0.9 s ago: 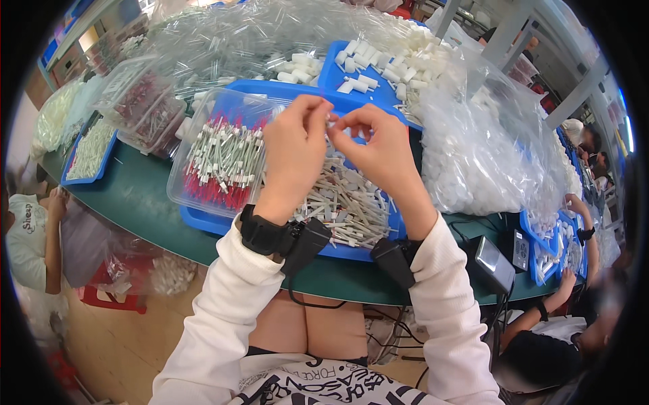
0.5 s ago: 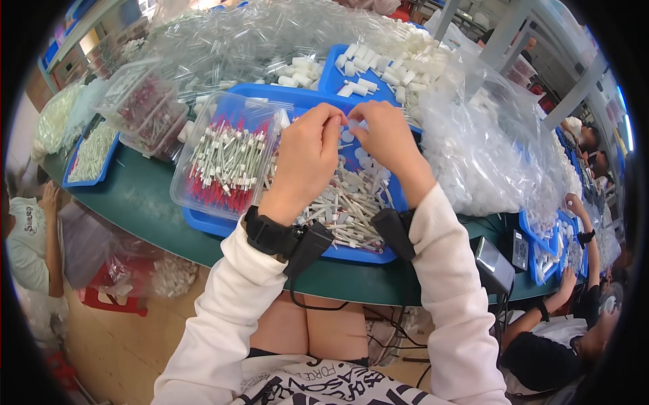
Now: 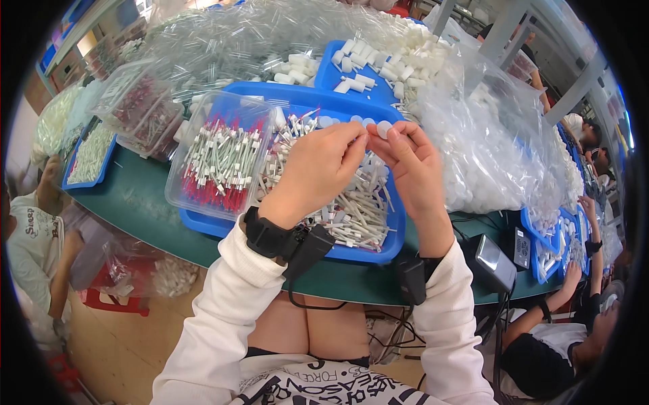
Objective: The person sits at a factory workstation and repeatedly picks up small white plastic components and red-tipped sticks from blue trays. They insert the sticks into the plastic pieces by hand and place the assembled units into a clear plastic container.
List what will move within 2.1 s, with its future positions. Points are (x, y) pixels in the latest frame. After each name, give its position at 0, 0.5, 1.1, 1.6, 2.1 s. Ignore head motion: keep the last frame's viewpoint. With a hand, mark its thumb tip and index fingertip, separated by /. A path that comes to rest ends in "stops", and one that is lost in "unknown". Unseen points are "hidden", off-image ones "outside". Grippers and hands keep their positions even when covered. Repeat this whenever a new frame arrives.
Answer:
small round white plastic cap: (384, 129) (375, 135) (380, 144) (376, 150) (377, 151)
red-tipped white stick: (354, 127) (368, 138) (370, 147) (368, 150) hidden
left hand: (362, 138)/(363, 137) (363, 145)/(363, 142) (356, 146)/(363, 139) (349, 155)/(363, 147) (354, 159)/(366, 151)
right hand: (394, 133)/(384, 117) (377, 146)/(372, 125) (378, 154)/(378, 135) (376, 158)/(375, 144) (375, 158)/(375, 146)

